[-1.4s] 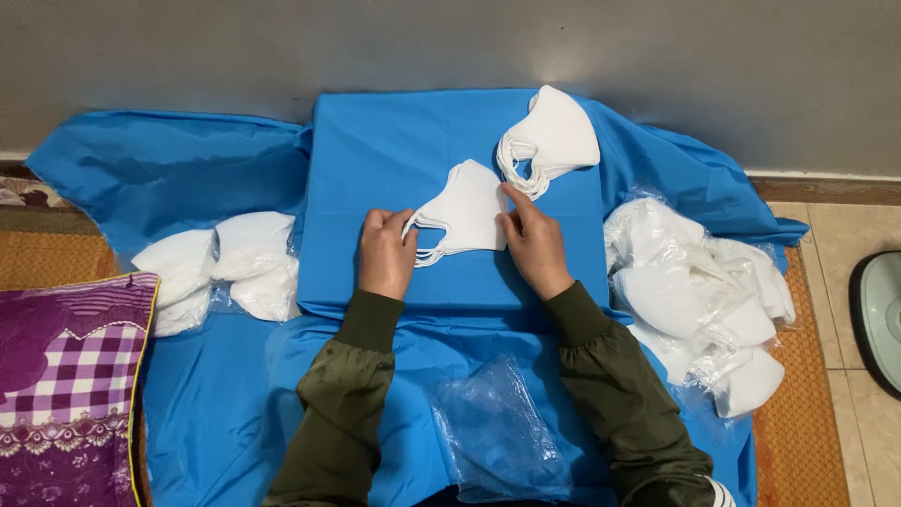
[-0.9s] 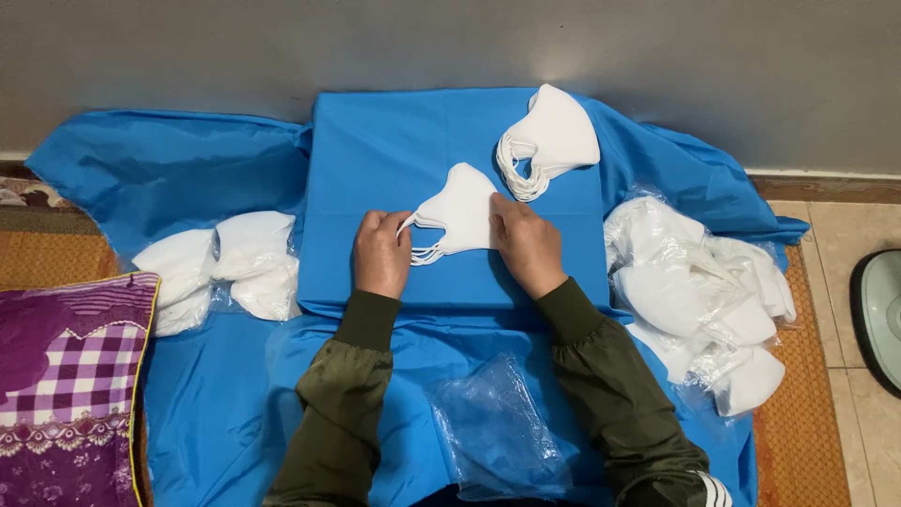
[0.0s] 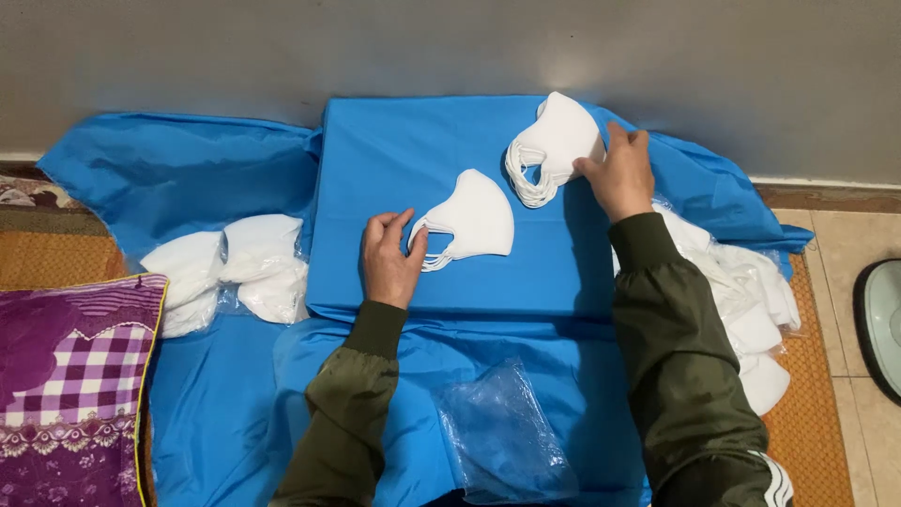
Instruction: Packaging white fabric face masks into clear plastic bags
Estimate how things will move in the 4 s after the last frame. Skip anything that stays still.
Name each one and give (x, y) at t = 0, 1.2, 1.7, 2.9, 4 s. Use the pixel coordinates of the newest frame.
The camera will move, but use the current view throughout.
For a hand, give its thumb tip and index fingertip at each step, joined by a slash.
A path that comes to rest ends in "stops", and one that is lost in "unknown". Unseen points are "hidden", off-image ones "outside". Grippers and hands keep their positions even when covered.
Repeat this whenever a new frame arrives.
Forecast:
white fabric face mask: (566, 135) (566, 132) (566, 131) (483, 199) (477, 216)
right hand: (580, 160)/(613, 128) (579, 162)/(601, 127) (583, 163)/(600, 133) (517, 217)/(525, 183) (524, 213)/(528, 197)

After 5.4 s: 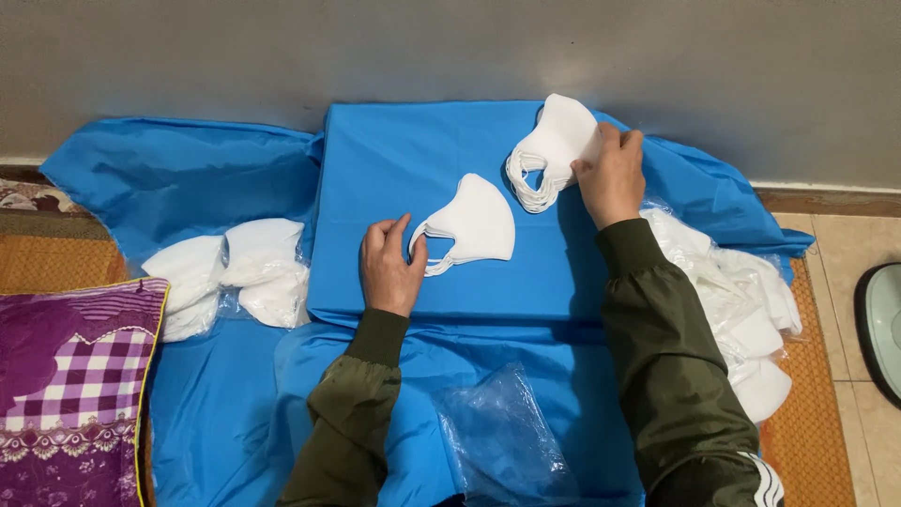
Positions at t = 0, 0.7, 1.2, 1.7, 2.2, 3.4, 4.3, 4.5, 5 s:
white fabric face mask: (565, 135) (564, 135) (561, 135) (488, 192) (475, 215) stops
white fabric face mask: hidden hidden hidden (567, 141) (567, 141) (567, 141) (563, 137) (561, 137) (543, 132)
left hand: (420, 239)/(408, 217) (419, 238)/(408, 217) (419, 237)/(407, 216) (444, 237)/(423, 194) (419, 234)/(418, 211) (418, 235)/(409, 215) (419, 237)/(410, 218) (417, 236)/(410, 217) (424, 234)/(407, 208)
right hand: (579, 162)/(604, 128) (585, 161)/(597, 129) (594, 142)/(597, 141) (534, 213)/(538, 180) (512, 230)/(507, 202) (582, 156)/(609, 124) (578, 159)/(602, 123) (580, 157)/(598, 126) (576, 153)/(576, 150)

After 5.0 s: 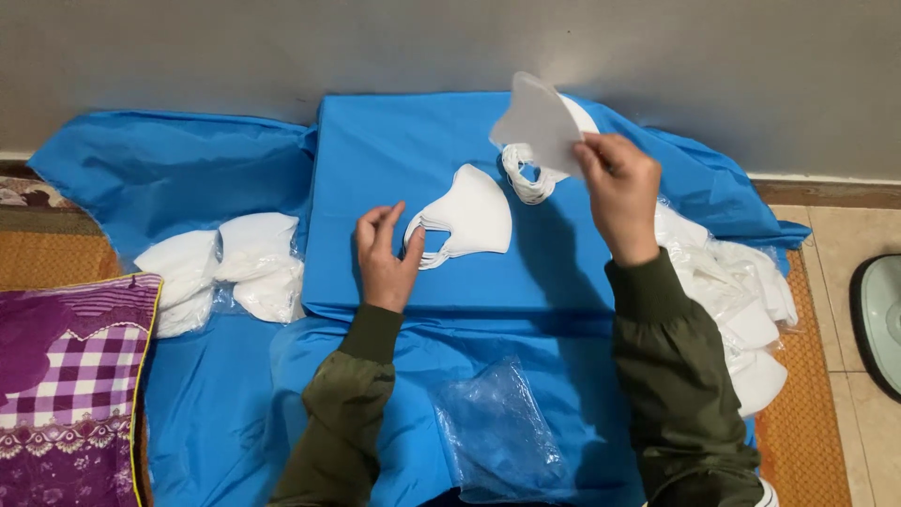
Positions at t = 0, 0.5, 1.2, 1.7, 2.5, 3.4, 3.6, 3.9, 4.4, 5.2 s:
white fabric face mask: (541, 124) (484, 189) (469, 211) (470, 212) (474, 214) (474, 214) (474, 214) (474, 214) hidden hidden
white fabric face mask: hidden (563, 133) (563, 133) (563, 133) (563, 133) (561, 128) (560, 129) (560, 128) (492, 180) (473, 210)
left hand: (421, 229)/(403, 202) (422, 225)/(412, 191) (411, 235)/(405, 211) (410, 237)/(410, 218) (423, 233)/(412, 213) (422, 233)/(411, 213) (421, 234)/(410, 214) (421, 235)/(409, 213) (449, 236)/(405, 178) (420, 230)/(417, 204)
right hand: (574, 145)/(574, 142) (521, 204)/(530, 167) (506, 222)/(496, 196) (499, 222)/(493, 211) (575, 157)/(610, 117) (573, 157)/(599, 114) (575, 158)/(598, 117) (581, 152)/(594, 138) (538, 198)/(539, 179) (504, 237)/(496, 206)

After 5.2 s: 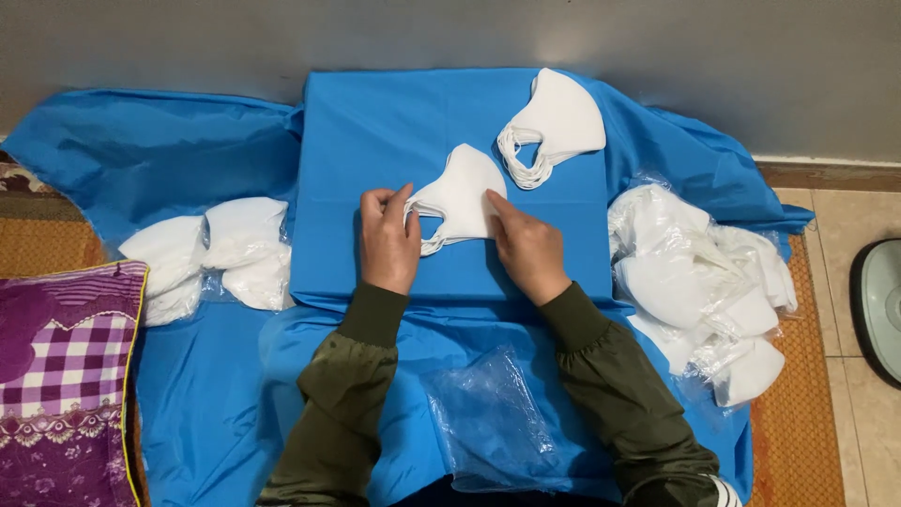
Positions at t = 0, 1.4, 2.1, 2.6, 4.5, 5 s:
white fabric face mask: (565, 115) (559, 109) (483, 167) (460, 196) (467, 186) (467, 186)
left hand: (413, 214)/(409, 188) (418, 212)/(403, 184) (432, 203)/(409, 157) (408, 220)/(402, 192) (421, 216)/(399, 186) (418, 215)/(397, 184)
right hand: (499, 221)/(491, 189) (582, 132)/(598, 99) (531, 183)/(536, 155) (496, 211)/(493, 177) outside unknown

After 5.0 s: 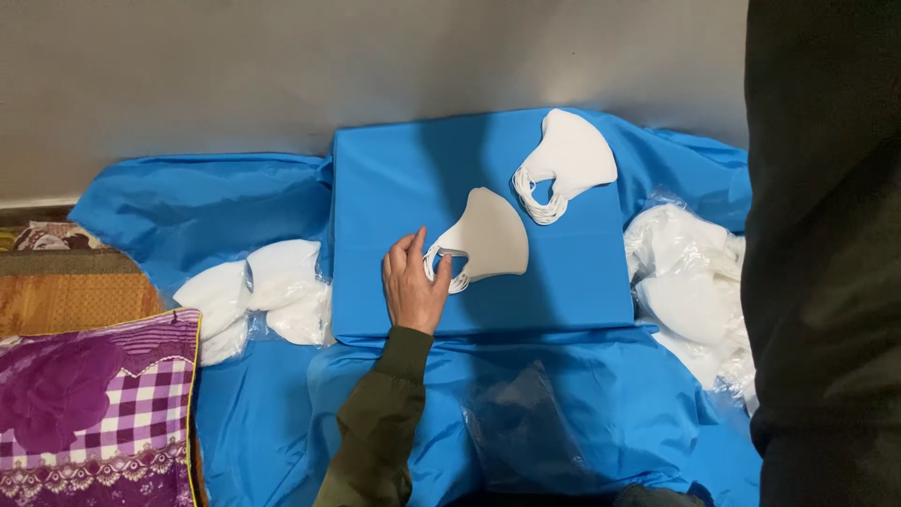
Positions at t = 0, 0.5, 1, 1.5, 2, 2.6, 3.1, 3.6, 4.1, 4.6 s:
white fabric face mask: (574, 152) (574, 152) (574, 152) (574, 152) (567, 152) (566, 152) (516, 215) (484, 230) stops

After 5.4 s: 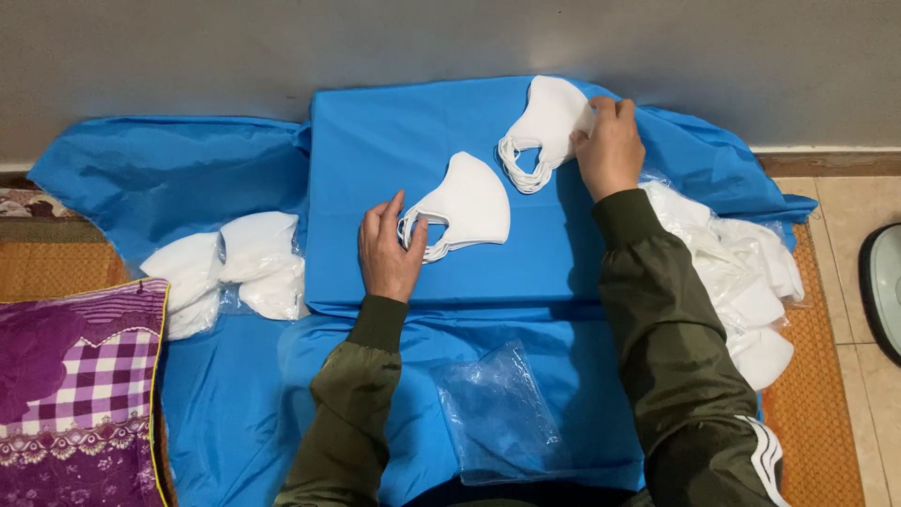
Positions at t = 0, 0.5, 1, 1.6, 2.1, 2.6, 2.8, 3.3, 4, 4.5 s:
white fabric face mask: (556, 118) (554, 117) (555, 115) (553, 116) (553, 113) (484, 183) (476, 182) (465, 197) stops
left hand: (422, 219)/(402, 193) (422, 223)/(399, 193) (423, 223)/(400, 193) (423, 225)/(400, 193) (422, 222)/(401, 192) (444, 228)/(412, 176) (422, 218)/(407, 182) (409, 217)/(407, 194) (413, 229)/(403, 196) (412, 216)/(381, 186)
right hand: (580, 133)/(597, 104) (584, 133)/(593, 94) (586, 137)/(590, 92) (582, 138)/(585, 100) (590, 119)/(591, 121) (531, 194)/(528, 178) (516, 199)/(518, 171) (502, 203)/(502, 173) (498, 213)/(488, 199) (570, 136)/(598, 99)

